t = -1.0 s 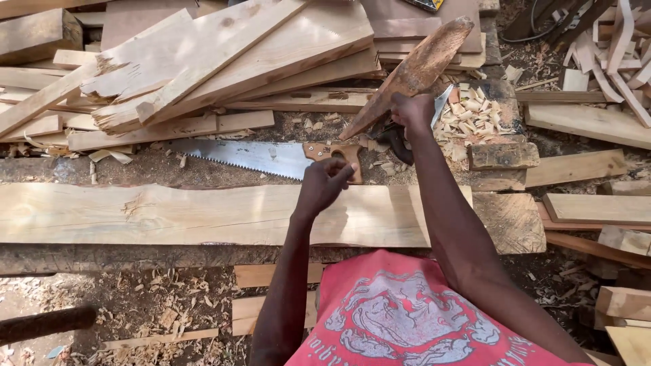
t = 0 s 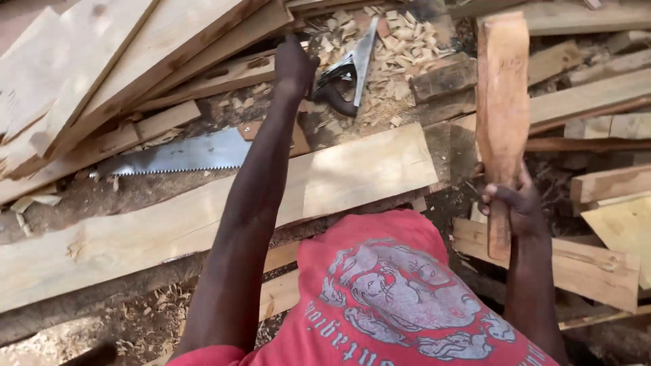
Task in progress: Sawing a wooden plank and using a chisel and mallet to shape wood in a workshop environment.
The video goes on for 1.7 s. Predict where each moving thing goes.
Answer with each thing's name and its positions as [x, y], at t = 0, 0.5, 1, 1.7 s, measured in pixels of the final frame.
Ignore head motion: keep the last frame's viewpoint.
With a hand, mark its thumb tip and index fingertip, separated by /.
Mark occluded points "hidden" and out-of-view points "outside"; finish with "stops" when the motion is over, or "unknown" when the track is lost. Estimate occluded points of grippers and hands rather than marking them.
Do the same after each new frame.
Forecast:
wooden club mallet: [503, 127] [488, 166] [304, 163] [186, 158]
flat metal chisel blade: hidden [271, 81] [110, 176] [57, 222]
left hand: [314, 55]/[295, 45] [267, 75]/[264, 65] [101, 185]/[106, 185] [266, 261]/[275, 255]
right hand: [487, 190]/[488, 166] [481, 228]/[491, 192] [372, 176]/[331, 138] [280, 132]/[298, 106]

